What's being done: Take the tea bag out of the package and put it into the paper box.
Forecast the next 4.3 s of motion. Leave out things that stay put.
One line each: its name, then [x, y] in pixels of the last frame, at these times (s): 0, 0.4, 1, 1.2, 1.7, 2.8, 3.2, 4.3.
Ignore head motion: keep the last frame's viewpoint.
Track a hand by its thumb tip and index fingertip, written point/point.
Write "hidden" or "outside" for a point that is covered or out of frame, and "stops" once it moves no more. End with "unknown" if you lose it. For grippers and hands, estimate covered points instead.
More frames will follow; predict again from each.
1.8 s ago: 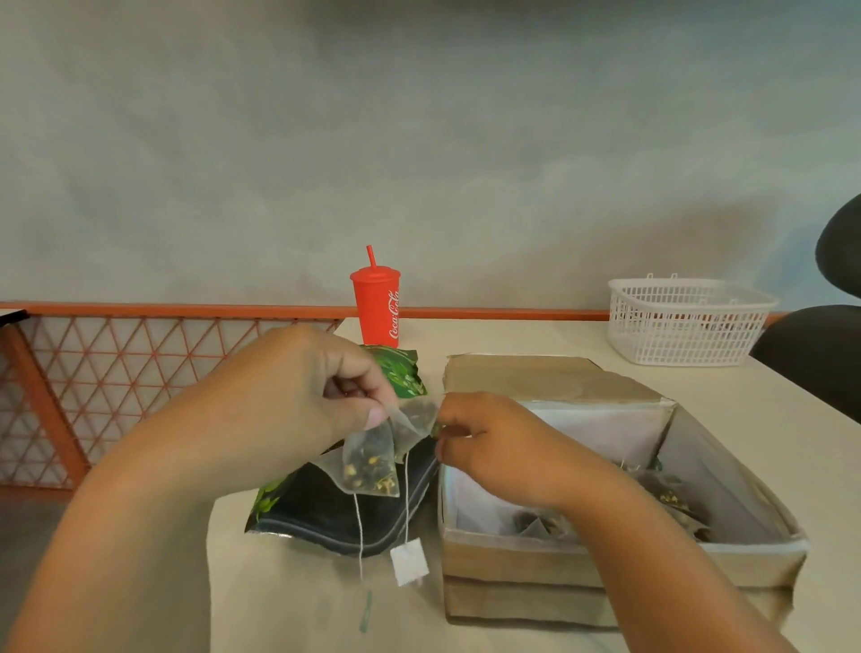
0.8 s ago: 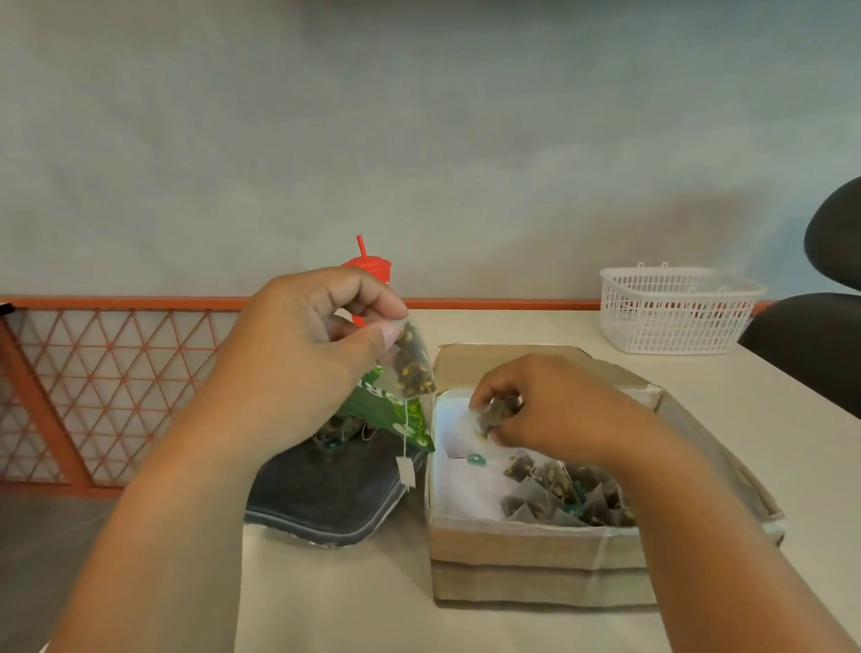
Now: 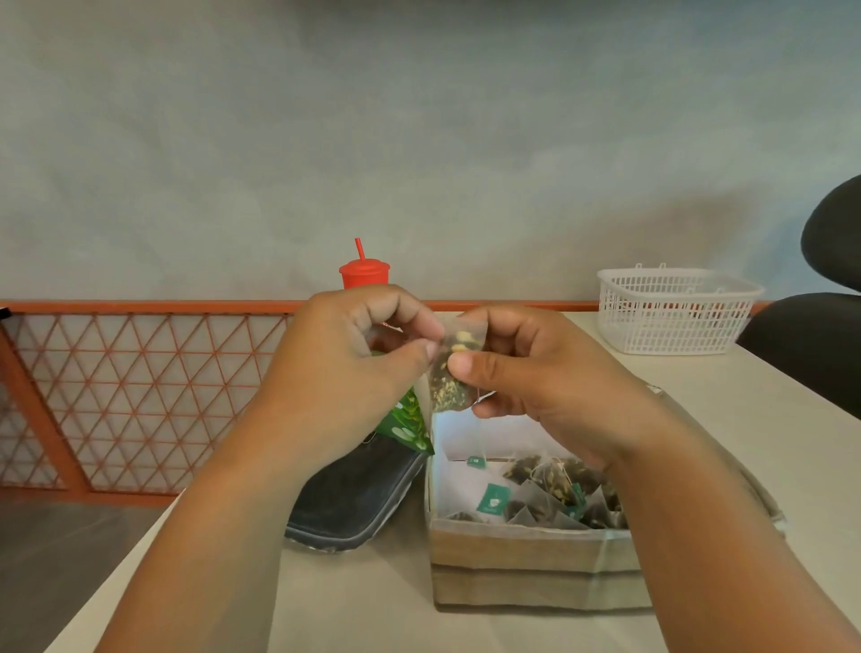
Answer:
green tea pouch: [357, 458] [344, 440] [348, 432] [349, 422] [349, 427] [329, 417] [344, 415] [346, 455]
pyramid tea bag: [453, 370] [474, 429] hidden hidden hidden hidden hidden hidden
pyramid tea bag: hidden hidden hidden hidden hidden hidden [360, 424] [394, 376]
left hand: [434, 340]/[446, 347] [355, 437]/[357, 365] [306, 357]/[345, 324] [305, 325]/[344, 300] [371, 344]/[403, 348] [350, 412]/[348, 413] [349, 380]/[366, 363] [394, 363]/[403, 345]
right hand: [432, 365]/[428, 343] [472, 411]/[465, 407] [417, 428]/[396, 423] [401, 419]/[376, 351] [393, 380]/[353, 322] [402, 393]/[355, 335] [408, 386]/[362, 332] [409, 411]/[377, 325]

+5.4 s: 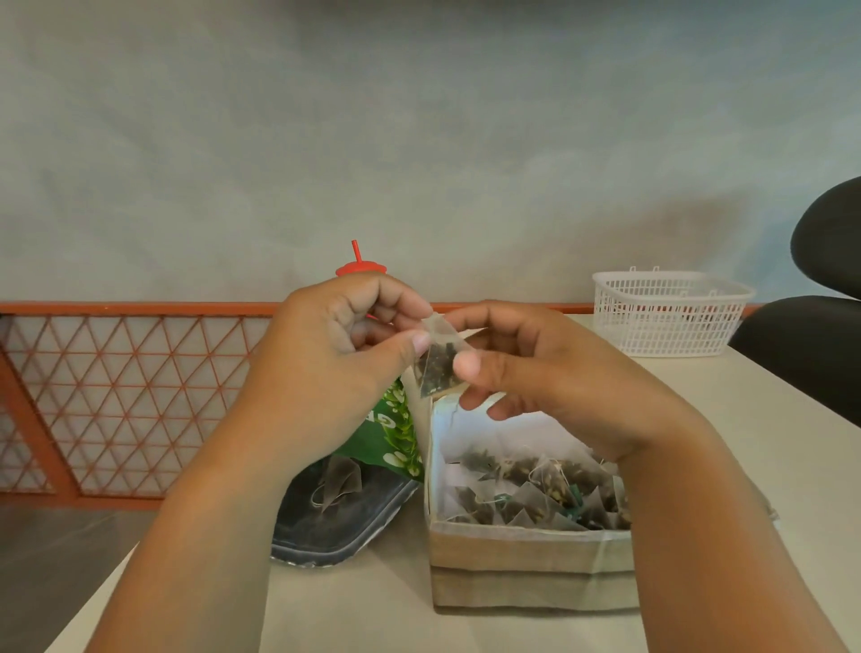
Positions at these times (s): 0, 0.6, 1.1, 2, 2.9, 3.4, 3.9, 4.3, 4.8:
green tea pouch: [352, 464] [352, 464] [337, 442] [369, 445] [371, 445] [332, 462] [346, 455] [339, 445] [352, 433]
pyramid tea bag: [439, 359] [506, 366] [505, 469] hidden hidden hidden hidden hidden hidden
pyramid tea bag: hidden hidden hidden hidden [378, 441] [409, 373] [489, 382] [462, 471] hidden
left hand: [438, 337]/[450, 313] [348, 482]/[364, 373] [318, 383]/[356, 364] [400, 385]/[420, 400] [380, 401]/[382, 417] [400, 356]/[402, 349] [374, 429]/[385, 370] [313, 395]/[354, 372] [341, 317]/[351, 310]
right hand: [435, 369]/[426, 337] [509, 376]/[497, 365] [526, 432]/[504, 426] [427, 387]/[384, 332] [422, 396]/[385, 345] [421, 361]/[393, 357] [473, 362]/[470, 354] [474, 377]/[463, 349] [396, 385]/[366, 336]

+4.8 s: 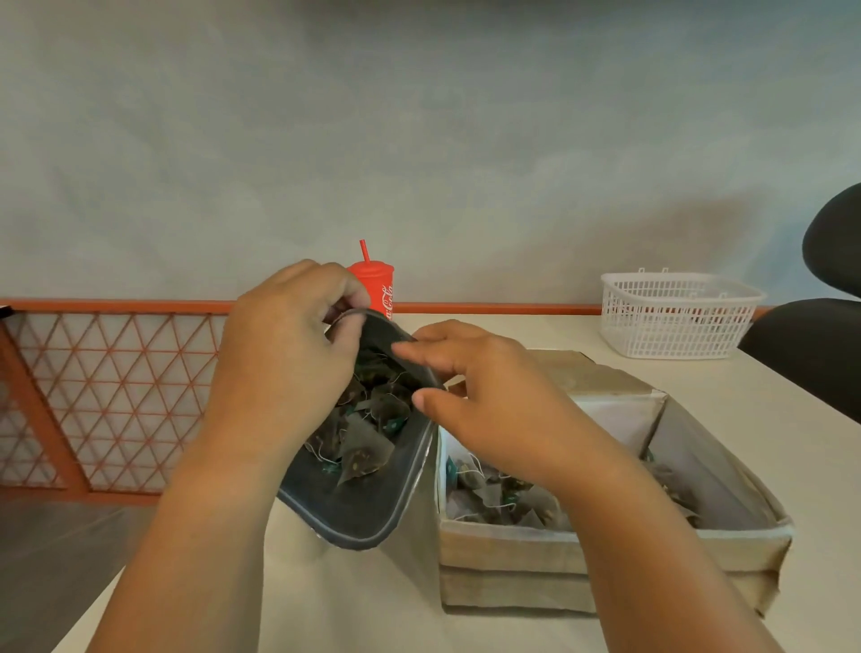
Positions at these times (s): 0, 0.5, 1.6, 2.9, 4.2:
green tea pouch: [363, 431] [374, 428] [339, 448] [342, 456] [342, 456]
pyramid tea bag: [362, 450] hidden [372, 379] [382, 327] [537, 380]
left hand: [352, 315]/[363, 308] [395, 409]/[428, 386] [364, 346]/[368, 356] [367, 294]/[367, 293] [395, 439]/[390, 371]
right hand: [407, 384]/[377, 334] [433, 367]/[391, 316] [409, 401]/[365, 344] [406, 487]/[380, 469] [543, 352]/[540, 335]

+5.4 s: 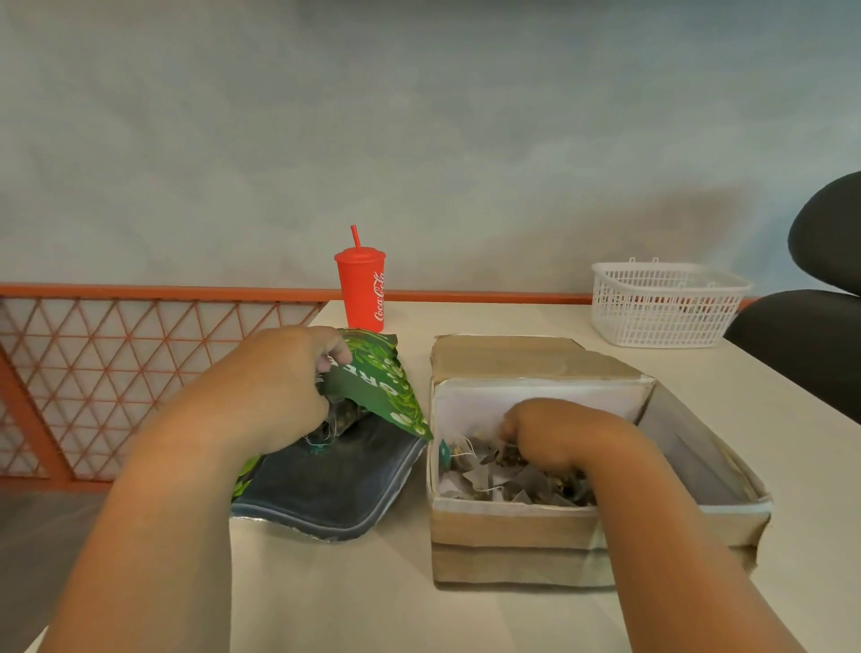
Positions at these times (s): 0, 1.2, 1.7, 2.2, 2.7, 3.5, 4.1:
green tea pouch: [336, 438] [342, 429] [347, 429] [345, 431] [349, 426] [360, 421] [325, 416]
pyramid tea bag: hidden [485, 425] [477, 415] [484, 416] [502, 444] hidden hidden
left hand: [318, 393]/[355, 350] [313, 373]/[354, 340] [319, 371]/[358, 341] [323, 372]/[359, 342] [323, 363]/[363, 342] [395, 385]/[416, 395] [359, 430]/[365, 443]
right hand: [535, 447]/[513, 454] [500, 408]/[484, 407] [489, 415]/[481, 399] [493, 400]/[476, 387] [505, 382]/[475, 372] [405, 380]/[373, 327] [400, 376]/[353, 324]

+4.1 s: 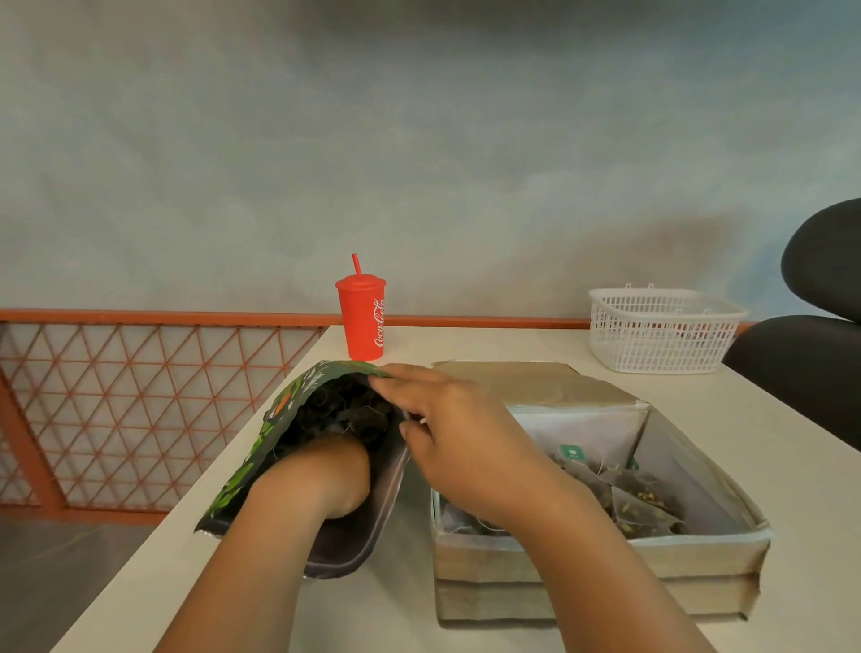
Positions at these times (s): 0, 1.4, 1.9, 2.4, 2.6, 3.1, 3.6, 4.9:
green tea pouch: [323, 451] [341, 489] [341, 489] [347, 466] [355, 451] [363, 487] [322, 457] [347, 456]
pyramid tea bag: hidden [443, 362] [519, 402] [522, 508] hidden hidden hidden hidden
left hand: [357, 462]/[363, 474] [411, 366]/[419, 351] [355, 490]/[374, 381] [313, 380]/[358, 356] [324, 335]/[354, 330] [416, 369]/[419, 391] [347, 450]/[346, 437] [369, 366]/[374, 374]
right hand: [399, 409]/[353, 358] [417, 418]/[404, 324] [527, 418]/[510, 411] [519, 432]/[490, 419] [420, 417]/[389, 408] [417, 395]/[362, 334] [383, 424]/[331, 355] [414, 401]/[375, 344]

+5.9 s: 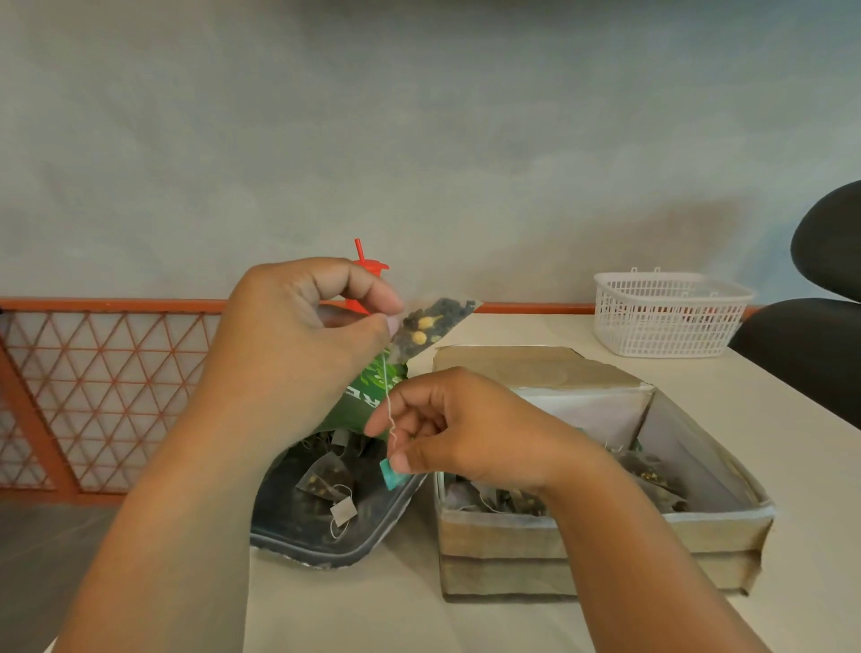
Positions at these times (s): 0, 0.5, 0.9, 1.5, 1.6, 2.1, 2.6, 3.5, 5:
green tea pouch: [336, 458] [336, 458] [336, 458] [343, 452] [341, 450] [339, 438] [344, 418] [330, 465] [330, 465]
pyramid tea bag: [428, 327] [423, 347] [467, 403] [509, 497] hidden hidden hidden hidden hidden
pyramid tea bag: [324, 478] [324, 478] [324, 478] [324, 478] [324, 478] [324, 478] [354, 446] [415, 380] [525, 389]
left hand: [402, 315]/[407, 312] [404, 333]/[406, 334] [452, 368]/[455, 368] [315, 421]/[355, 381] [313, 403]/[355, 375] [360, 344]/[367, 346] [360, 448]/[367, 449] [399, 349]/[425, 333] [468, 360]/[475, 353]
right hand: [386, 465]/[362, 440] [445, 395]/[448, 383] [453, 374]/[453, 372] [509, 476]/[495, 490] [488, 449]/[475, 463] [410, 402]/[367, 337] [421, 389]/[378, 329] [410, 444]/[382, 439] [511, 355]/[536, 354]

